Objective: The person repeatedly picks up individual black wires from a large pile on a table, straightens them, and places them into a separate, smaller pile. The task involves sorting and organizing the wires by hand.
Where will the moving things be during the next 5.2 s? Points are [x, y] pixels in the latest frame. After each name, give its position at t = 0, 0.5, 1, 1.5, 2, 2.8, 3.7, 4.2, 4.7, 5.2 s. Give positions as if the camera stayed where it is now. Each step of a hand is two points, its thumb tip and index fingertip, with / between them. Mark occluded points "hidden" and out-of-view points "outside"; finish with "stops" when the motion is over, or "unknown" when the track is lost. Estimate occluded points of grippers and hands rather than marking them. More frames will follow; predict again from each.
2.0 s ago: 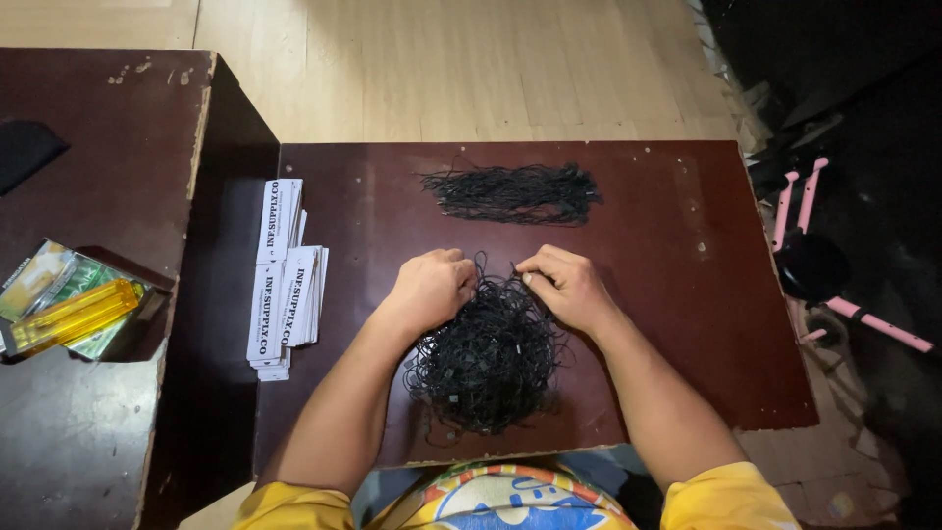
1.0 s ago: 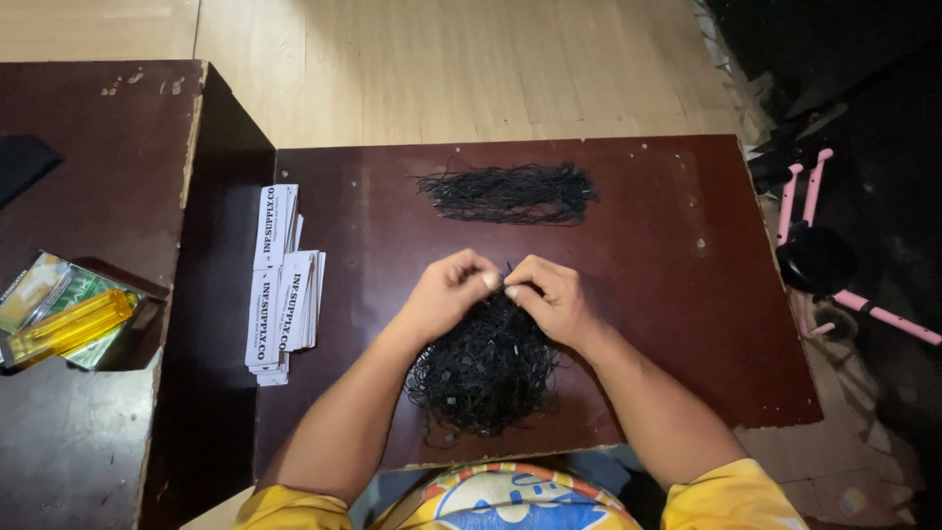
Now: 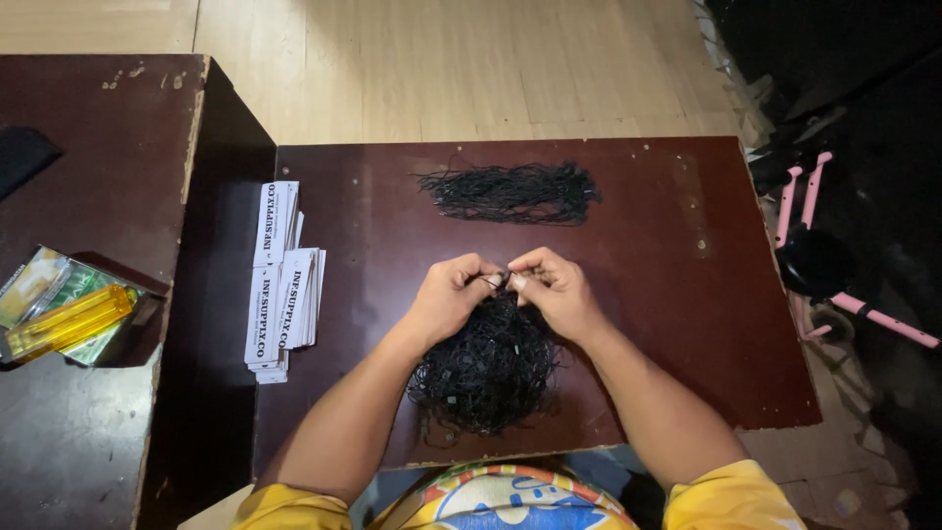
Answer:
thin black wire: [503, 281] [500, 285] [508, 282] [523, 248] [509, 239] [514, 234] [510, 220] [510, 220] hidden hidden
left hand: [499, 284]/[503, 278] [496, 292]/[504, 289] [495, 282]/[500, 228] [479, 262]/[484, 263] [450, 240]/[440, 239] [448, 259]/[451, 237] [454, 250]/[440, 211] [453, 244]/[447, 213] [510, 300]/[515, 287] [503, 294]/[506, 288]
right hand: [517, 280]/[514, 267] [508, 285]/[503, 275] [525, 279]/[533, 277] [575, 230]/[577, 219] [567, 243]/[570, 235] [586, 244]/[576, 239] [531, 278]/[520, 273] [519, 284]/[522, 288] [529, 271]/[525, 268] [519, 279]/[516, 268]

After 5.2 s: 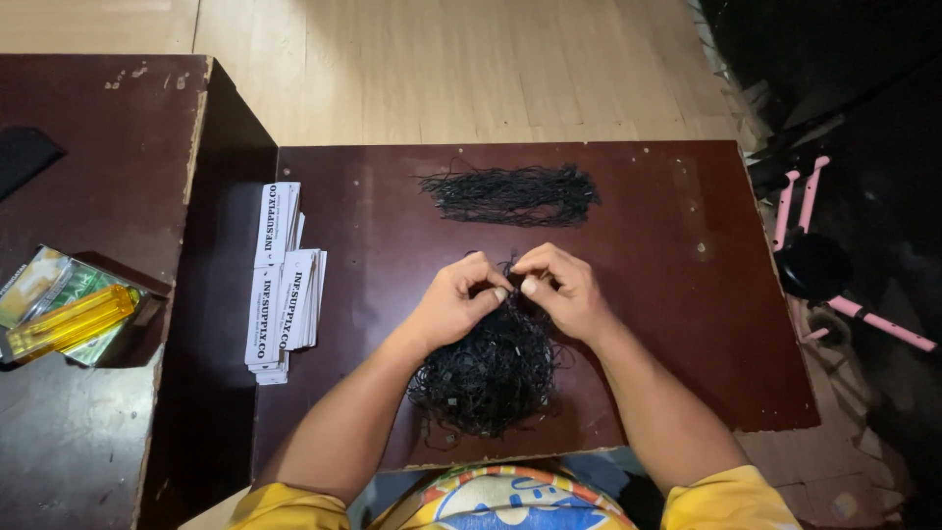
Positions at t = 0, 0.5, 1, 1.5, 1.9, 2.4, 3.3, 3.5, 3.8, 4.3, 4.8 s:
thin black wire: [512, 280] [507, 267] [513, 269] [512, 282] [526, 240] [511, 242] [514, 232] [514, 226] [513, 227] [512, 225] hidden
left hand: [503, 296]/[507, 290] [496, 288]/[491, 294] [505, 294]/[498, 258] [517, 301]/[512, 292] [477, 256]/[486, 260] [446, 243]/[438, 236] [464, 262]/[452, 230] [466, 260]/[450, 225] [470, 259]/[450, 222] [490, 281]/[484, 272] [492, 278]/[500, 264]
right hand: [520, 281]/[516, 270] [531, 263]/[519, 252] [520, 265]/[529, 265] [512, 277]/[516, 278] [582, 230]/[579, 225] [580, 237]/[579, 233] [586, 244]/[577, 238] [582, 244]/[577, 234] [581, 246]/[577, 233] [509, 305]/[514, 303] [517, 287]/[510, 283]

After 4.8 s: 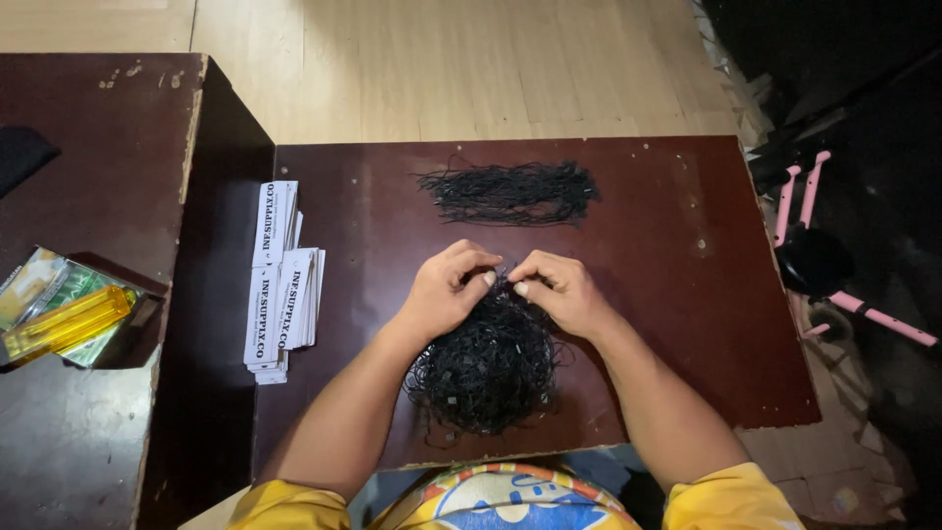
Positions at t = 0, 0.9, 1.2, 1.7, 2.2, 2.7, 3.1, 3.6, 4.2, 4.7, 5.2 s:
thin black wire: [503, 278] [528, 272] [532, 245] [511, 242] [508, 241] [506, 231] [508, 225] [508, 225] hidden hidden hidden
thin black wire: hidden hidden hidden hidden hidden hidden hidden hidden [500, 275] [506, 278] [519, 275]
left hand: [491, 275]/[500, 262] [507, 294]/[510, 291] [474, 259]/[478, 258] [450, 241]/[444, 238] [447, 240]/[440, 240] [438, 235]/[432, 230] [481, 264]/[475, 241] [474, 267]/[473, 266] [487, 266]/[477, 268] [515, 290]/[512, 246] [522, 299]/[523, 245]
right hand: [516, 284]/[510, 280] [567, 236]/[561, 236] [607, 216]/[603, 214] [578, 240]/[576, 233] [576, 246]/[569, 240] [575, 246]/[569, 229] [547, 263]/[539, 240] [509, 284]/[494, 276] [511, 278]/[503, 268] [507, 281]/[512, 277] [522, 274]/[526, 267]

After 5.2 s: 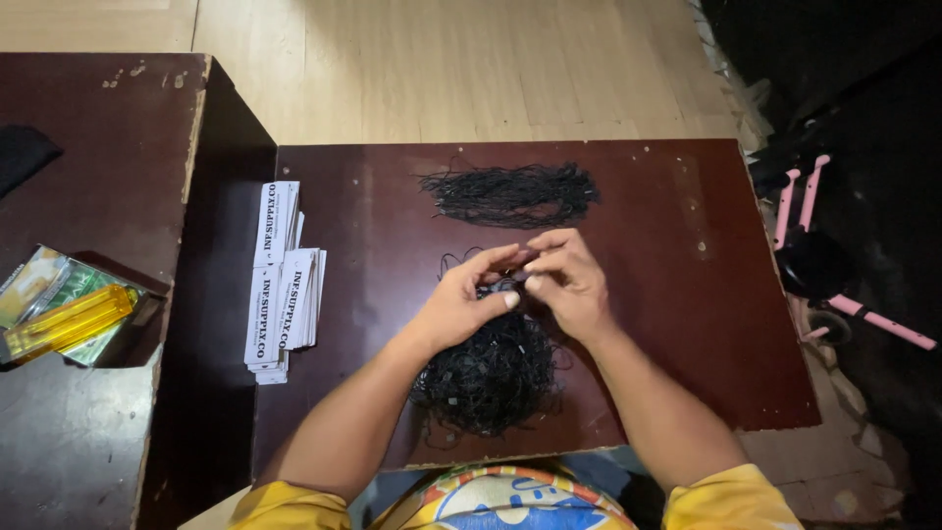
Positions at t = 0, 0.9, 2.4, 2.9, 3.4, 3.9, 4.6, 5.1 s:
thin black wire: [520, 277] [525, 283] [513, 242] [511, 238] [512, 237] [512, 227] hidden hidden
left hand: [523, 300]/[524, 247] [521, 315]/[523, 313] [447, 240]/[448, 240] [433, 237]/[432, 230] [471, 267]/[475, 258] [469, 266]/[460, 235] [473, 267]/[480, 261] [479, 267]/[484, 259]
right hand: [524, 275]/[527, 268] [536, 264]/[535, 263] [584, 228]/[586, 227] [588, 232]/[591, 227] [563, 259]/[548, 257] [573, 250]/[566, 236] [524, 277]/[512, 269] [499, 285]/[503, 287]

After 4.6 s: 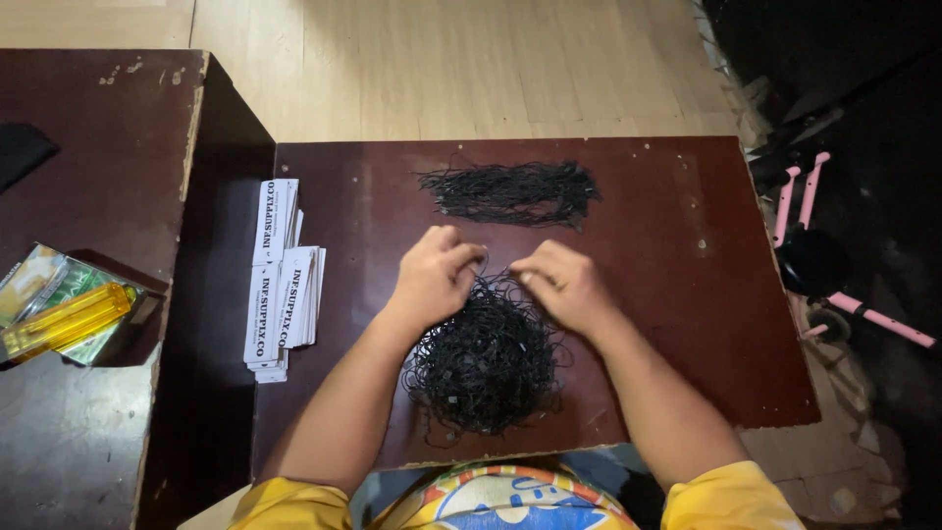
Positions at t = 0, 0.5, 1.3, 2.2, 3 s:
thin black wire: hidden hidden [502, 280] [520, 281] [510, 240]
left hand: [474, 265]/[480, 259] [479, 265]/[484, 257] [499, 288]/[507, 285] [517, 305]/[520, 288] [441, 243]/[443, 232]
right hand: [525, 276]/[512, 267] [500, 283]/[503, 286] [511, 280]/[501, 263] [531, 268]/[526, 262] [580, 246]/[580, 237]

